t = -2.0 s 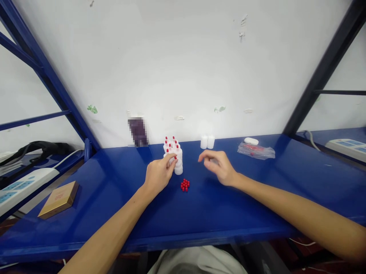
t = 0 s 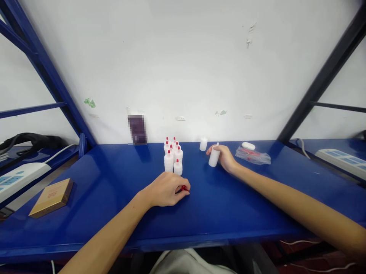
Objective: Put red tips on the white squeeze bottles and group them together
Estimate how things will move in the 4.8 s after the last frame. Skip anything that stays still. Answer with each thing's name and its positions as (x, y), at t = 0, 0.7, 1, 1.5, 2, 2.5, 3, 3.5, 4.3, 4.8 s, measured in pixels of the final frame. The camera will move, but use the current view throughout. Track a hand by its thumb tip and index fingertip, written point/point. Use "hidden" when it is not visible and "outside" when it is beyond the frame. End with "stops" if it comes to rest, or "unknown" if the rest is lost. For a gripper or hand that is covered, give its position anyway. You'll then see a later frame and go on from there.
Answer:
stack of white squeeze-bottle nozzles: (214, 157) (198, 175) (200, 178) (203, 173) (207, 172) (200, 170) (198, 170) (200, 176) (200, 178) (203, 171)
small red tip: hidden (192, 174) (185, 168) (174, 158) (177, 157) (177, 157) (177, 157) (177, 157) (177, 157) hidden
small red tip: hidden hidden hidden hidden hidden hidden hidden (192, 171) (179, 156) (171, 146)
left hand: (186, 194)/(188, 195) (190, 178)/(190, 177) (191, 183)/(194, 181) (176, 161)/(175, 160) (175, 161)/(176, 153) (179, 180)/(187, 179) (181, 180)/(184, 180) (188, 176)/(191, 172) (191, 182)/(196, 180) (172, 152)/(172, 150)
right hand: (214, 148)/(209, 153) (190, 179)/(192, 180) (188, 181)/(198, 185) (199, 164)/(199, 176) (201, 164)/(201, 170) (194, 172)/(193, 173) (193, 171)/(189, 170) (191, 178)/(195, 180) (190, 178)/(196, 184) (194, 167)/(196, 176)

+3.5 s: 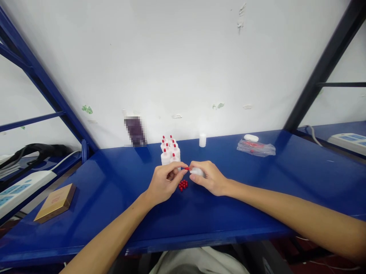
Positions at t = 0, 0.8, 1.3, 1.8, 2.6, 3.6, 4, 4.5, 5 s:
stack of white squeeze-bottle nozzles: (197, 173) (198, 175) (201, 168) (197, 178) (197, 178) (205, 175) (198, 177) (200, 176) (202, 175)
small red tip: (188, 168) (174, 153) (166, 145) (171, 150) stops
small red tip: hidden hidden hidden hidden hidden (189, 174) (189, 177) (175, 176) (163, 174)
left hand: (185, 173)/(188, 170) (189, 179)/(194, 177) (167, 150)/(167, 149) (170, 154)/(171, 148) (172, 152)/(173, 151) (186, 178)/(192, 170) (187, 178)/(188, 176) (193, 185)/(193, 185) (167, 176)/(158, 180)
right hand: (188, 175)/(194, 177) (186, 175)/(195, 181) (192, 164)/(195, 173) (187, 181)/(190, 180) (190, 182)/(187, 182) (187, 172)/(189, 172) (185, 180)/(194, 183) (190, 185)/(198, 190) (190, 188)/(192, 179)

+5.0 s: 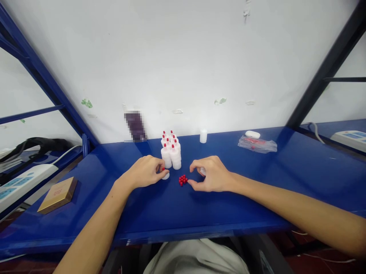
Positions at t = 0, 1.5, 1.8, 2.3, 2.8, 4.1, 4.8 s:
stack of white squeeze-bottle nozzles: (202, 170) (205, 176) (198, 173) (195, 174) (193, 175) (203, 180) hidden
small red tip: (163, 169) hidden hidden hidden hidden hidden (164, 161)
left hand: (167, 171)/(158, 175) (185, 175)/(192, 169) (185, 174)/(190, 171) (190, 179)/(188, 180) (184, 175)/(185, 175) (185, 173)/(187, 171) (197, 183)/(191, 182)
right hand: (189, 183)/(192, 175) (187, 171)/(189, 171) (183, 176)/(195, 181) (188, 180)/(196, 186) (187, 180)/(185, 176) (187, 173)/(184, 172) (192, 181)/(179, 167)

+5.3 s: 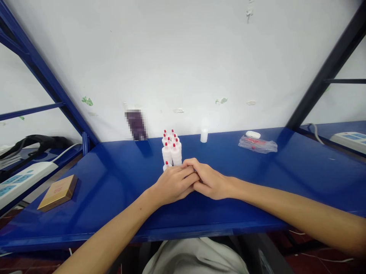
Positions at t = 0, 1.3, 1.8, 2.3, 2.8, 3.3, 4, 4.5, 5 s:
stack of white squeeze-bottle nozzles: (204, 135) (204, 135) (203, 133) (204, 137) (204, 157) (209, 162) (202, 163) (202, 164) (207, 171)
left hand: (196, 181)/(196, 180) (206, 213)/(212, 208) unknown
right hand: (195, 183)/(182, 170) (211, 124)/(207, 119) (204, 119)/(200, 115) (204, 129)/(202, 130) (203, 149)/(199, 153) (204, 156)/(200, 161) (194, 166)/(191, 163) (195, 167)/(197, 171) (196, 174)/(198, 182)

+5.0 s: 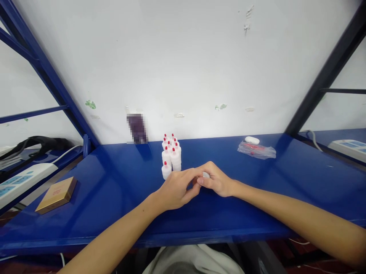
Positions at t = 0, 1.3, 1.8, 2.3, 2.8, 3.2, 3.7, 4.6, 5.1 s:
stack of white squeeze-bottle nozzles: (205, 176) (206, 169) (206, 171) (204, 175) (201, 185) (201, 186) (202, 181) (204, 174) (205, 176)
small red tip: hidden hidden hidden (186, 180) hidden hidden hidden hidden (163, 155)
left hand: (198, 183)/(200, 183) (167, 160)/(167, 156) (178, 187)/(176, 187) (184, 183)/(184, 185) (192, 190)/(191, 191) (194, 189)/(191, 191) (198, 189)/(194, 189) (160, 155)/(157, 156) (176, 176)/(178, 176)
right hand: (195, 179)/(197, 187) (201, 159)/(200, 169) (199, 162)/(197, 171) (197, 169)/(199, 180) (188, 192)/(200, 191) (188, 193)/(199, 194) (191, 188)/(203, 193) (194, 163)/(195, 175) (194, 165)/(200, 179)

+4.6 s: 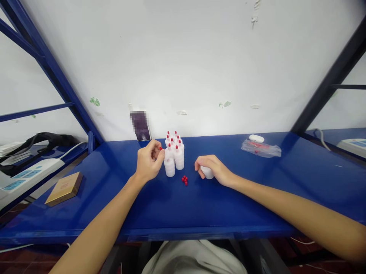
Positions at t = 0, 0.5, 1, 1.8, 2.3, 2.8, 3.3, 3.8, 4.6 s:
stack of white squeeze-bottle nozzles: (207, 171) (208, 173) (208, 172) (203, 172) (206, 178) (203, 178) (204, 176) stops
small red tip: hidden hidden hidden (195, 170) (197, 174) (198, 178) hidden hidden hidden
left hand: (164, 152)/(161, 153) (179, 173)/(182, 172) (180, 181)/(182, 182) (192, 174)/(193, 173) (196, 182)/(200, 179) (194, 180)/(197, 178) (179, 172)/(181, 167) (189, 179)/(196, 179) (197, 179)/(198, 177)
right hand: (198, 160)/(198, 172) (198, 162)/(204, 176) (198, 161)/(203, 172) (197, 165)/(203, 176) (194, 180)/(206, 184) (195, 179)/(199, 184) (198, 181)/(191, 178) (197, 179)/(195, 179) (193, 179)/(195, 177)

